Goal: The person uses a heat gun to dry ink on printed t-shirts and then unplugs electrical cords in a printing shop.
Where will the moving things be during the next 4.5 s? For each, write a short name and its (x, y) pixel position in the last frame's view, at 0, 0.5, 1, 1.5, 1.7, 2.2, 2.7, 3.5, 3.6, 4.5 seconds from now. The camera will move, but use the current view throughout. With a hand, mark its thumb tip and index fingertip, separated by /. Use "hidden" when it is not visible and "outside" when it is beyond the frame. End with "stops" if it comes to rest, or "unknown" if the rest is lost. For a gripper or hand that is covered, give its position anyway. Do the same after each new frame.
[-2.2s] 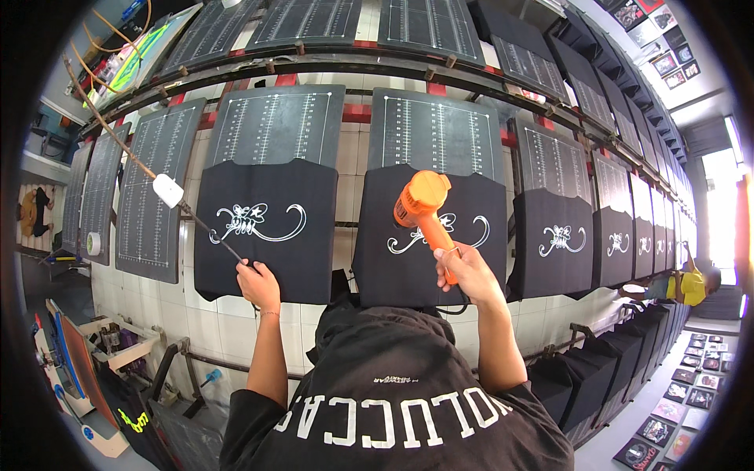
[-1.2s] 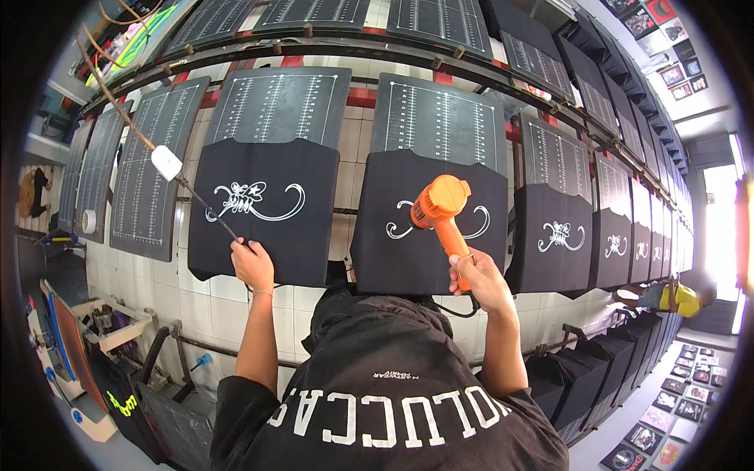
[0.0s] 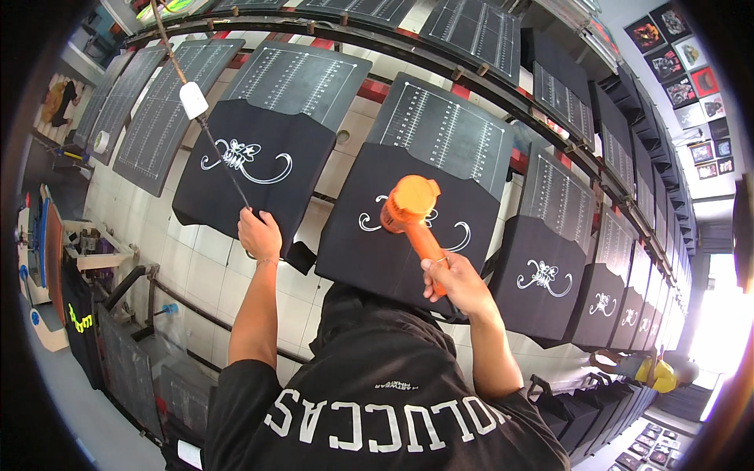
orange heat gun: (413, 218) (431, 190) (424, 205) (425, 219) (444, 198) (450, 203) (450, 220) (475, 213) (471, 217) (452, 233)
right hand: (422, 259)/(420, 265) (438, 226)/(435, 235) (435, 242)/(433, 251) (439, 256)/(438, 264) (445, 239)/(443, 247) (449, 245)/(447, 252) (455, 261)/(451, 267) (470, 254)/(465, 262) (469, 254)/(464, 262) (457, 273)/(452, 278)

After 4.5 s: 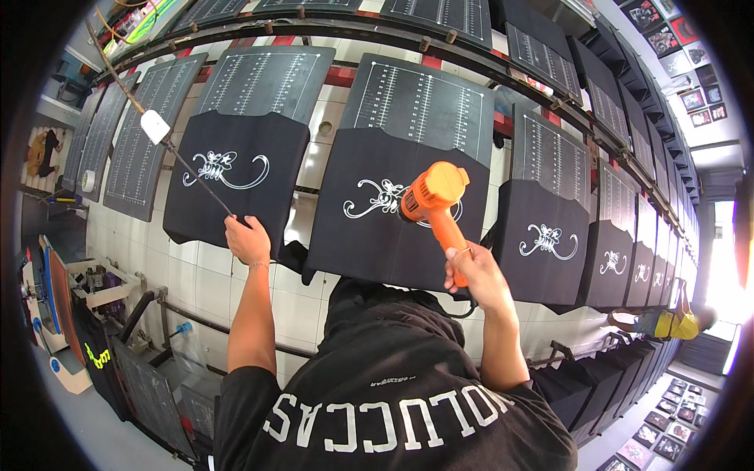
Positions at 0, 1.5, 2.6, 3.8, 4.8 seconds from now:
orange heat gun: (437, 207) (489, 228) (487, 199) (477, 229) (444, 182)
black power cord with white plug: (198, 178) (219, 190) (315, 155) stops
left hand: (245, 217)/(234, 217) (267, 240)/(279, 252) (366, 204)/(361, 176) (372, 208)/(367, 178) (356, 240)/(346, 208)
right hand: (448, 249)/(445, 255) (489, 268)/(484, 272) (485, 237)/(477, 243) (473, 267)/(467, 274) (439, 222)/(433, 229)

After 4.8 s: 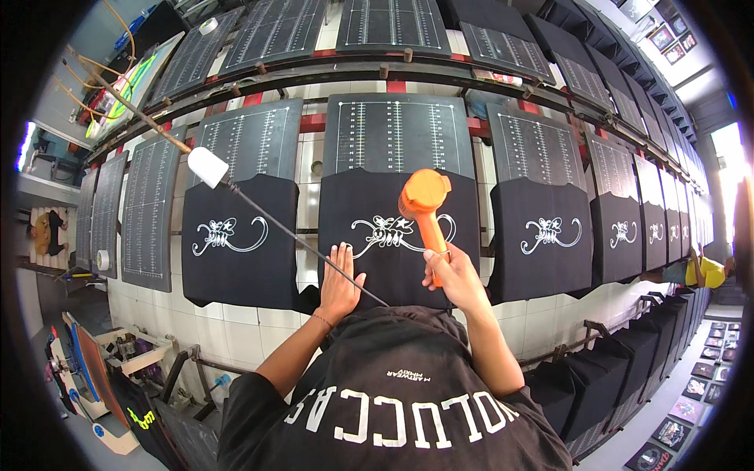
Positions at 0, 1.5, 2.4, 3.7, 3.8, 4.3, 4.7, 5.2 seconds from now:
orange heat gun: (425, 211) (567, 233) (560, 236) (571, 218) (567, 216) (569, 219) (579, 231) (578, 214)
black power cord with white plug: (292, 234) (569, 256) (519, 239) stops
left hand: (362, 276)/(347, 249) (519, 302)/(519, 298) (385, 241)/(358, 242) (453, 241)/(434, 224) (442, 245)/(421, 229) (410, 245)/(385, 237) (420, 248)/(397, 237) (433, 237)/(411, 223)
right hand: (428, 251)/(425, 257) (582, 260)/(576, 266) (574, 266)/(568, 271) (581, 246)/(573, 251) (579, 245)/(570, 249) (579, 249)/(569, 251) (589, 261)/(580, 264) (587, 241)/(579, 247)

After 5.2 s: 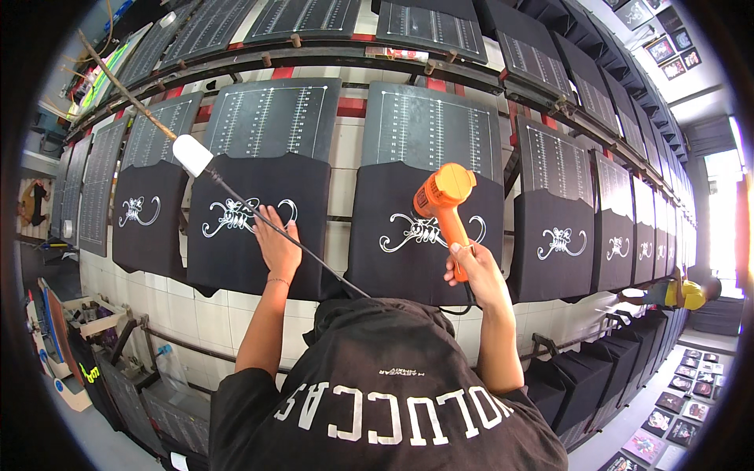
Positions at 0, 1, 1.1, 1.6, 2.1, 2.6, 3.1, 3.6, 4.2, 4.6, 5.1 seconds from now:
orange heat gun: (447, 206) (456, 210) (459, 205) (455, 223) (460, 232) (472, 208) (479, 209) (468, 218) (467, 228) (470, 234) (480, 240)
black power cord with white plug: (280, 232) (274, 224) (262, 221) (231, 233) (240, 231) (240, 230) (241, 230) stops
left hand: (289, 223)/(268, 207) (278, 244)/(295, 230) (287, 246)/(299, 238) (276, 258)/(270, 259) (281, 254)/(272, 259) stops
right hand: (454, 244)/(448, 251) (468, 247)/(462, 255) (470, 240)/(465, 250) (476, 255)/(470, 263) (484, 263)/(479, 269) (489, 245)/(482, 251) (492, 242)/(487, 252) (486, 255)/(479, 259) (487, 266)/(481, 269) (491, 269)/(484, 272) (499, 278)/(493, 280)

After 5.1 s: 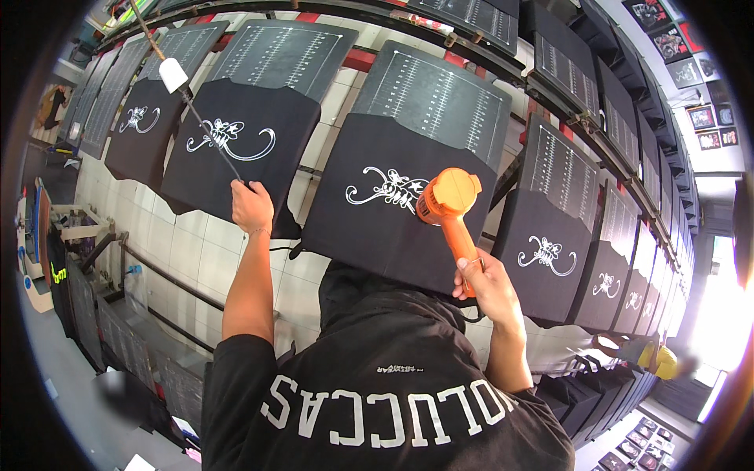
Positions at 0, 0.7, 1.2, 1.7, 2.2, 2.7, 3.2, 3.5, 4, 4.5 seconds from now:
orange heat gun: (450, 211) (470, 220) (495, 223) (503, 211) (497, 195) (495, 195) (473, 228) (449, 197) (405, 166) (528, 236)
black power cord with white plug: (212, 138) (227, 148) (277, 192) (306, 142) (283, 149) (283, 149) (283, 149) (283, 149) (283, 149) (332, 156)
left hand: (251, 182)/(241, 185) (273, 197)/(280, 216) (366, 286)/(370, 289) (363, 262)/(373, 257) (369, 177)/(363, 149) unknown
right hand: (461, 259)/(455, 262) (478, 266)/(471, 270) (495, 266)/(485, 271) (505, 250)/(492, 255) (494, 235)/(482, 240) (492, 233)/(480, 239) (477, 271)/(464, 274) (445, 243)/(436, 244) (414, 214)/(406, 217) (519, 286)/(512, 267)

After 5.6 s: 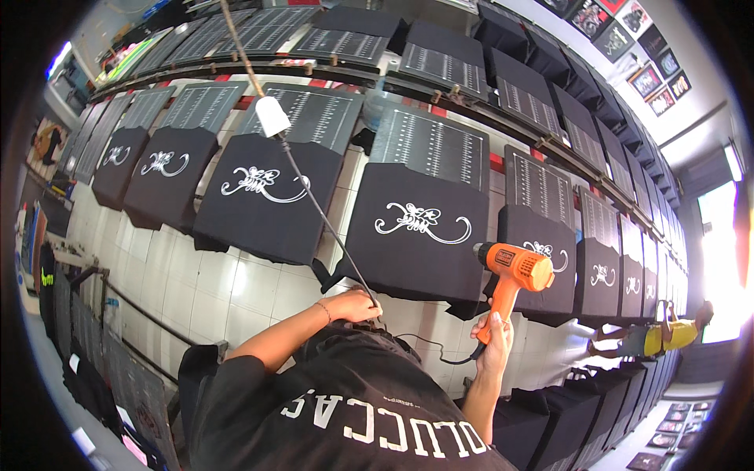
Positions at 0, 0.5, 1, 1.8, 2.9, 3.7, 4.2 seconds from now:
orange heat gun: (514, 276) (500, 233) (488, 203) (479, 193) (413, 185) (428, 201) (416, 213)
black power cord with white plug: (322, 213) (334, 179) (314, 187) (314, 187) (314, 187) (302, 179) (274, 183)
left hand: (380, 312)/(378, 311) (382, 280)/(380, 285) (342, 239)/(342, 244) (315, 247)/(314, 247) (360, 181)/(363, 181) (327, 221)/(334, 235) (303, 228)/(298, 233)
right hand: (495, 312)/(491, 302) (493, 274)/(486, 268) (488, 242)/(480, 240) (482, 229)/(474, 233) (421, 215)/(419, 225) (436, 232)/(431, 241) (429, 246)/(427, 255)

